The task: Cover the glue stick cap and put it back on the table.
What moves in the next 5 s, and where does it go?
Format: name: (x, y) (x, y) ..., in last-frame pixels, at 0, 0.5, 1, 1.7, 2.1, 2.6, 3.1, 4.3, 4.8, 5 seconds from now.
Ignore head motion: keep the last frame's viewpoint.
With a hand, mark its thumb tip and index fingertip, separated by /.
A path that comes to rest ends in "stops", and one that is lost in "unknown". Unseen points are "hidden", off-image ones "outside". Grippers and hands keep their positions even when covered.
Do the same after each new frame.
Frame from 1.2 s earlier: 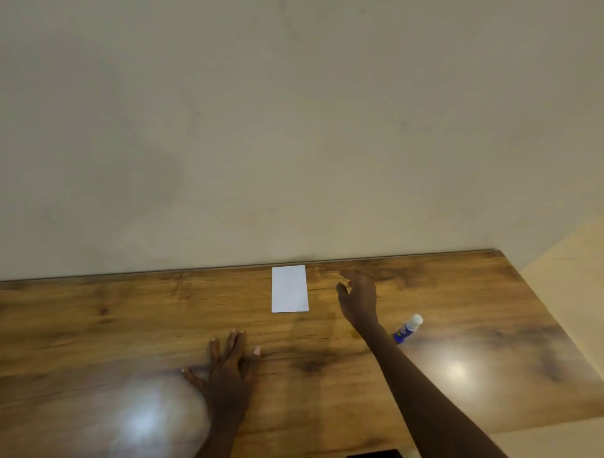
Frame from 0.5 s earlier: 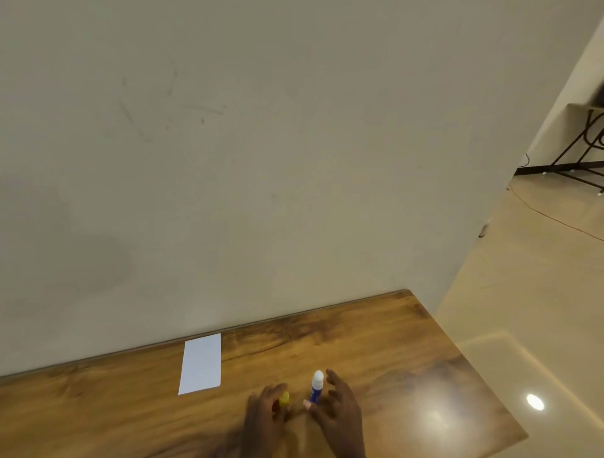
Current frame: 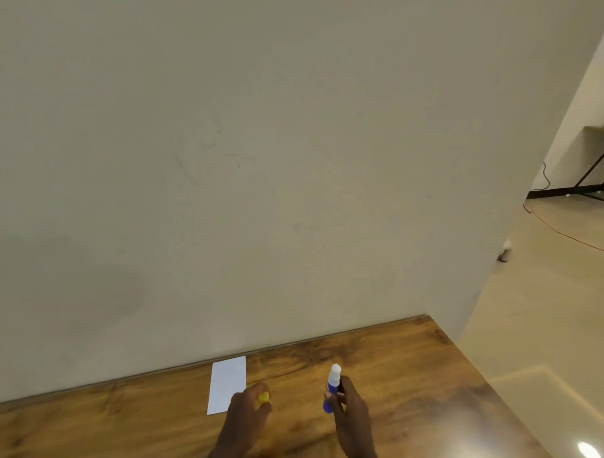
blue glue stick: (332, 388) (237, 279) (185, 259) (180, 233) (168, 231) (186, 238) (187, 232) (192, 247) (200, 251) (203, 247)
yellow glue stick cap: (263, 399) (190, 272) (139, 240) (127, 210) (107, 209) (126, 214) (130, 209) (140, 219) (144, 222) (148, 221)
left hand: (268, 395)/(273, 390) (210, 264)/(222, 256) (168, 227)/(172, 211) (157, 202)/(168, 186) (144, 197)/(145, 182) (161, 202)/(161, 186) (163, 199)/(170, 184) (176, 209)/(185, 201) (177, 213)/(186, 202) (180, 212)/(189, 202)
right hand: (323, 389)/(323, 382) (229, 282)/(226, 275) (207, 252)/(161, 281) (217, 244)/(169, 291) (224, 239)/(172, 263) (218, 247)/(181, 267) (206, 264)/(194, 258) (233, 260)/(184, 275) (231, 266)/(194, 277) (223, 271)/(207, 268)

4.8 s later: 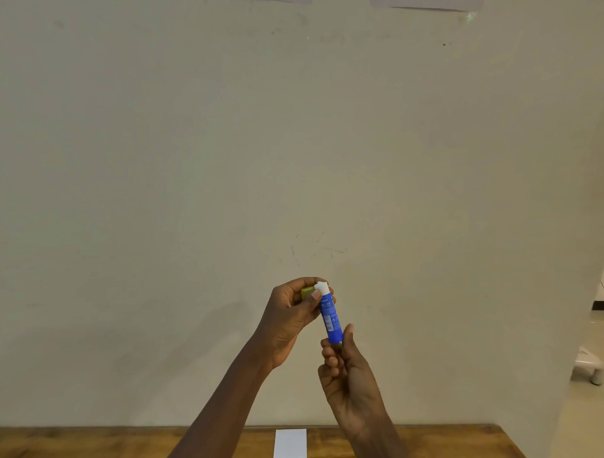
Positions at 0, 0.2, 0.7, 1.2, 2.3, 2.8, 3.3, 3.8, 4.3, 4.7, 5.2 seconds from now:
blue glue stick: (329, 314) (331, 312) (334, 322) (327, 318) (321, 328) (313, 329) (320, 326) (326, 337) (335, 345) (333, 388) (363, 457)
yellow glue stick cap: (308, 293) (310, 293) (314, 301) (303, 301) (297, 312) (286, 296) (304, 294) (316, 302) (331, 310) (334, 359) (366, 439)
left hand: (319, 289)/(328, 284) (321, 289)/(330, 284) (326, 297)/(335, 292) (317, 295)/(324, 290) (312, 300)/(309, 298) (289, 286)/(297, 277) (311, 286)/(319, 276) (328, 297)/(334, 286) (342, 306)/(350, 299) (346, 362)/(349, 335) outside/(268, 425)
right hand: (347, 328)/(319, 332) (341, 331)/(326, 328) (325, 348)/(337, 339) (346, 327)/(317, 339) (315, 337)/(315, 341) (304, 347)/(314, 334) (314, 340)/(322, 328) (316, 352)/(325, 339) (322, 361)/(328, 349) (326, 382)/(326, 378) outside

